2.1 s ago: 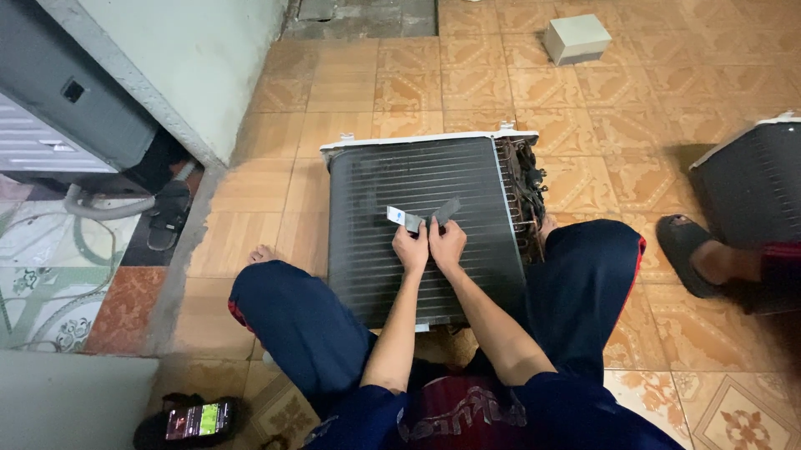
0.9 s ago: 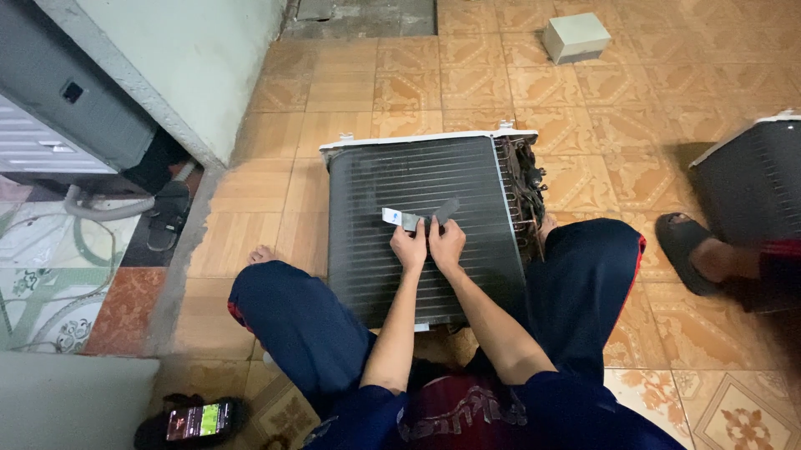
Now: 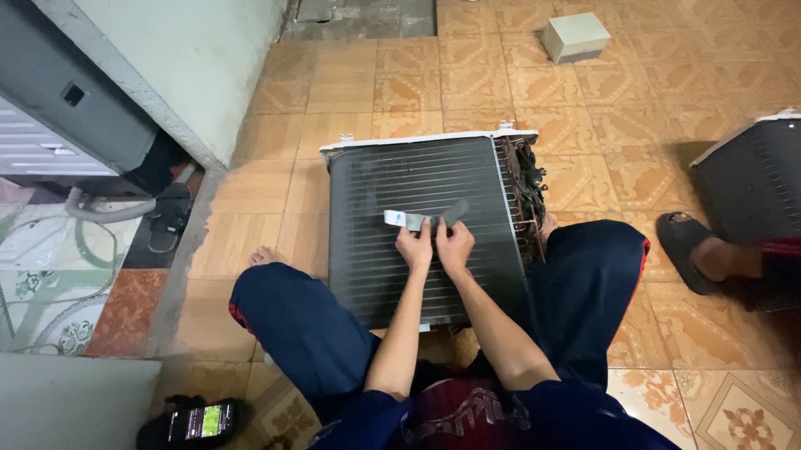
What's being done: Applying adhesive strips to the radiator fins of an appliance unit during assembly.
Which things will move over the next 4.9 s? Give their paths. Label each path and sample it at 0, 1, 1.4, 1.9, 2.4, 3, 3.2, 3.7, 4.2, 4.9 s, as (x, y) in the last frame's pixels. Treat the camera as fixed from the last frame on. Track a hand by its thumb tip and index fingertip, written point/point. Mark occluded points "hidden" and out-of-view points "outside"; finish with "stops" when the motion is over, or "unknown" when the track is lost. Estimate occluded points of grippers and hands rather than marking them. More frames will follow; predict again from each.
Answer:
metal strip with white label: (404, 220) (417, 220) (425, 220) stops
plain dark gray metal strip: (454, 212) (450, 220) (456, 220) (455, 224) (454, 223) (456, 226) (458, 223) (449, 223) stops
left hand: (430, 220)/(419, 228) (437, 220)/(432, 232) (441, 222)/(438, 236) (441, 222)/(436, 236) (440, 221)/(436, 236) (444, 224)/(442, 236) (449, 226)/(447, 236) (451, 228)/(447, 237) (446, 233)/(444, 237) (444, 234)/(445, 239)
right hand: (442, 219)/(444, 234) (445, 224)/(448, 236) (453, 222)/(453, 234) (451, 224)/(452, 234) (449, 225)/(452, 225) (458, 223)/(459, 229) (456, 227)/(458, 220) (452, 233)/(455, 219) stops

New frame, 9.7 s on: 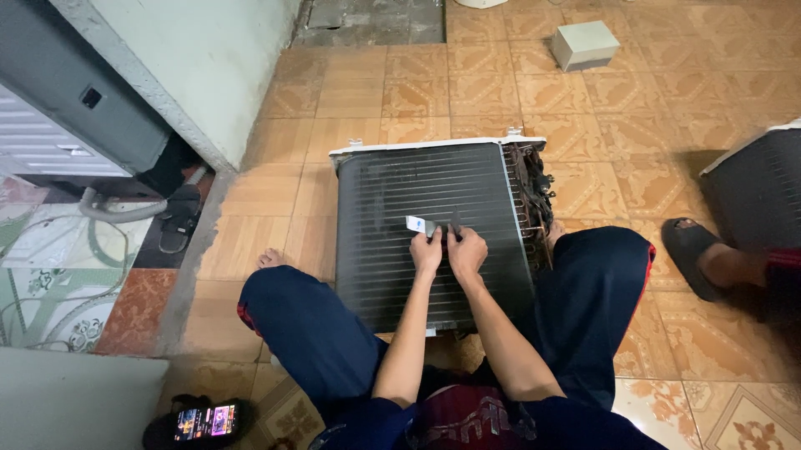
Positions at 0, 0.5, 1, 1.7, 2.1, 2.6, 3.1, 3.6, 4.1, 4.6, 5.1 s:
plain dark gray metal strip: (454, 225) (451, 228) (451, 227) (452, 225) (454, 223) (447, 225) (448, 225) (451, 222) (450, 223) (439, 220) (437, 219)

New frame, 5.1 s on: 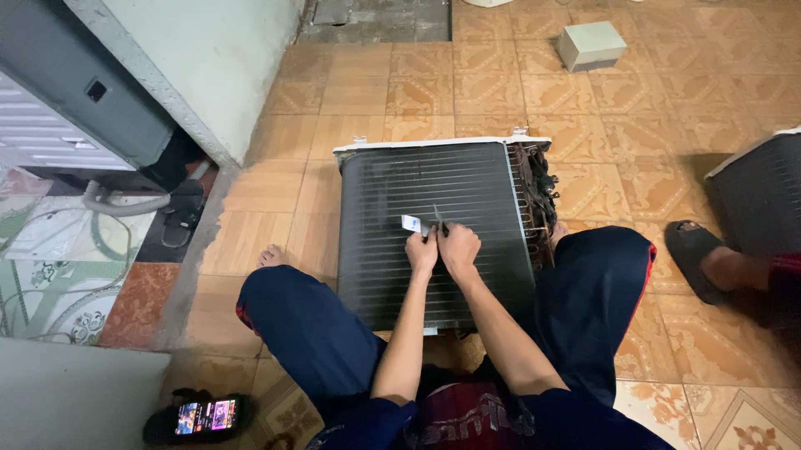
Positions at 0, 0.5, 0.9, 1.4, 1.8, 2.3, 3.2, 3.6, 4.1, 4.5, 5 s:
plain dark gray metal strip: (439, 219) (453, 220) (459, 216) (461, 216) (462, 218) (459, 219) (456, 218) stops

